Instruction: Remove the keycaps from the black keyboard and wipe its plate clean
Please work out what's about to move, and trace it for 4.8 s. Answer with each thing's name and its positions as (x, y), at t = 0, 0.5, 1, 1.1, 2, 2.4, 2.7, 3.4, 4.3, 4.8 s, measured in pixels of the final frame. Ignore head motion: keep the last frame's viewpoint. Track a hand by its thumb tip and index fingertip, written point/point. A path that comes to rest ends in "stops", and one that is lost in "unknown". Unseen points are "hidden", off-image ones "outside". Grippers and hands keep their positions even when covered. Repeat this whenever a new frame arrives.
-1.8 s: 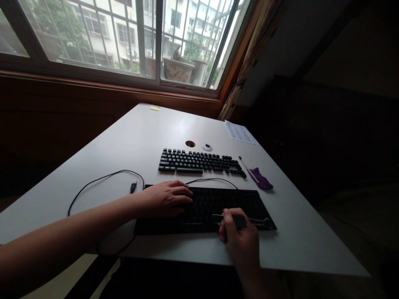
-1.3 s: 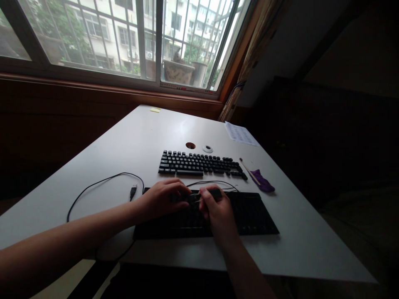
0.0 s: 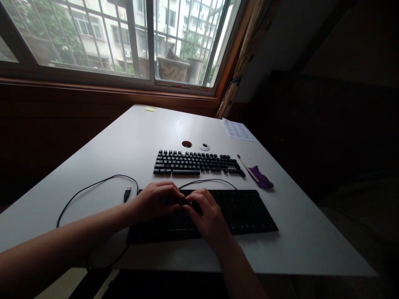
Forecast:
black keycap: (185, 201) (184, 198) (183, 196) (182, 194) (178, 187) (184, 197) (185, 200) (207, 174) stops
left hand: (180, 206)/(182, 199) (180, 201)/(183, 196) (179, 197)/(183, 192) (179, 196)/(183, 192) (177, 192)/(180, 186) (179, 202)/(180, 194) (179, 206)/(179, 198) (183, 208)/(186, 210) stops
right hand: (187, 206)/(187, 201) (189, 204)/(187, 200) (188, 202)/(187, 199) (188, 202)/(187, 198) (192, 200)/(194, 196) (189, 203)/(187, 195) (187, 204)/(184, 198) (211, 175)/(209, 174) (212, 173)/(207, 172) (212, 178)/(205, 174)

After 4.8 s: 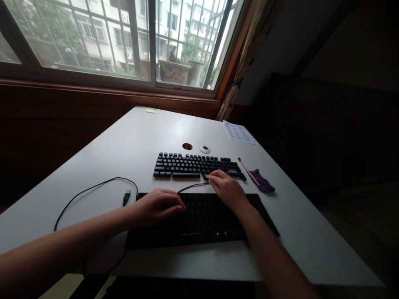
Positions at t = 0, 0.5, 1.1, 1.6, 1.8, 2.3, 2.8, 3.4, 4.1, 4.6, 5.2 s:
keycap puller with black handle: hidden hidden hidden hidden hidden hidden (206, 232) (239, 244) (234, 238) (231, 232) (234, 232)
left hand: (183, 210)/(185, 214) (183, 211)/(186, 214) (183, 211)/(186, 214) (182, 209)/(186, 212) (180, 207)/(186, 203) (179, 219)/(183, 218) (176, 206)/(178, 209) (178, 221)/(183, 220) (174, 243)/(193, 228) stops
right hand: (212, 181)/(205, 177) (209, 181)/(203, 178) (209, 181)/(203, 177) (216, 182)/(212, 180) (206, 195)/(204, 201) (185, 216)/(182, 214) (211, 238)/(211, 235) (240, 244)/(238, 237) (225, 230)/(222, 228) (223, 225)/(221, 226) (221, 220)/(223, 234)

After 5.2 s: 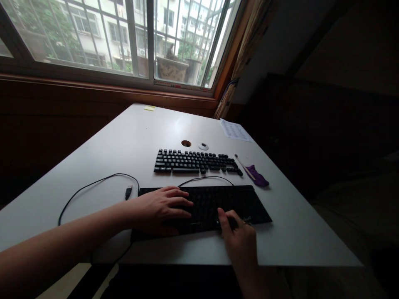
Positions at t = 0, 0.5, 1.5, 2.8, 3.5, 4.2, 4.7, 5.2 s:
keycap puller with black handle: (231, 222) (235, 221) (229, 220) (207, 199) (172, 195) (167, 196) hidden hidden
left hand: (177, 233)/(193, 219) (177, 234)/(192, 220) (177, 234)/(192, 219) (185, 210)/(186, 201) (179, 198)/(183, 194) (183, 200)/(184, 196) stops
right hand: (220, 211)/(221, 224) (223, 211)/(222, 223) (216, 213)/(220, 226) (191, 195)/(195, 201) (195, 201)/(198, 190) (190, 203)/(188, 200) (190, 203)/(190, 201) (190, 205)/(191, 205)

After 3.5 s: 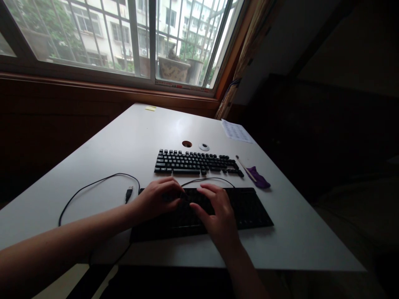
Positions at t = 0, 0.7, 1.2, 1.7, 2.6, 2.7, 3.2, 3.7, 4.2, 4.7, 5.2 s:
black keycap: (185, 196) (187, 199) (187, 198) (188, 201) (181, 192) (181, 193) (186, 196) (186, 199) (190, 201) (206, 181) (212, 174)
left hand: (180, 199)/(184, 195) (183, 201)/(185, 198) (183, 199)/(187, 195) (183, 202)/(188, 197) (180, 198)/(183, 193) (180, 198)/(183, 194) (181, 199)/(184, 195) (183, 203)/(187, 197) (183, 205)/(185, 199) (182, 199)/(186, 196) (183, 204)/(184, 206)
right hand: (195, 203)/(199, 191) (190, 205)/(189, 202) (191, 205)/(191, 203) (191, 207)/(192, 207) (197, 201)/(196, 200) (195, 201)/(193, 201) (195, 201)/(192, 202) (190, 204)/(188, 199) (193, 205)/(190, 200) (209, 185)/(207, 181) (215, 176)/(213, 174)

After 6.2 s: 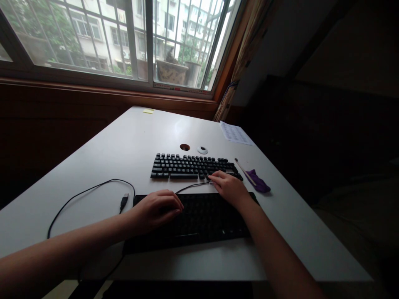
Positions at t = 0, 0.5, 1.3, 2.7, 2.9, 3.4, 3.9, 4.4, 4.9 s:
keycap puller with black handle: hidden hidden hidden hidden hidden hidden hidden (184, 217) (206, 250)
left hand: (180, 212)/(183, 215) (180, 213)/(183, 215) (180, 213)/(183, 216) (180, 213)/(183, 216) (180, 214)/(183, 216) (180, 213)/(183, 215) (180, 215)/(185, 206) (176, 213)/(180, 214) (181, 238)/(184, 240)
right hand: (215, 182)/(207, 177) (214, 181)/(207, 176) (208, 181)/(202, 178) (214, 181)/(209, 176) (213, 181)/(208, 177) (212, 180)/(208, 175) (197, 209)/(194, 212) (191, 230)/(184, 213) (207, 249)/(196, 241)

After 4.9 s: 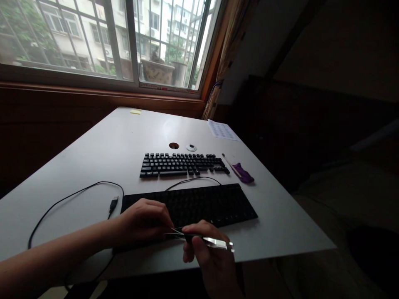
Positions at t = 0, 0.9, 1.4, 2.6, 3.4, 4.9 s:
keycap puller with black handle: (194, 238) (227, 224) (222, 216) (228, 221) (213, 209) (190, 215)
black keycap: hidden hidden hidden hidden (193, 211) (170, 207)
left hand: (170, 231)/(173, 232) (166, 241)/(186, 229) (166, 241)/(185, 229) (166, 242)/(185, 231) (174, 222)/(181, 210) (171, 213)/(173, 205)
right hand: (194, 237)/(185, 231) (220, 214)/(217, 219) (214, 212)/(214, 220) (219, 213)/(216, 221) (201, 202)/(199, 210) (181, 214)/(176, 210)

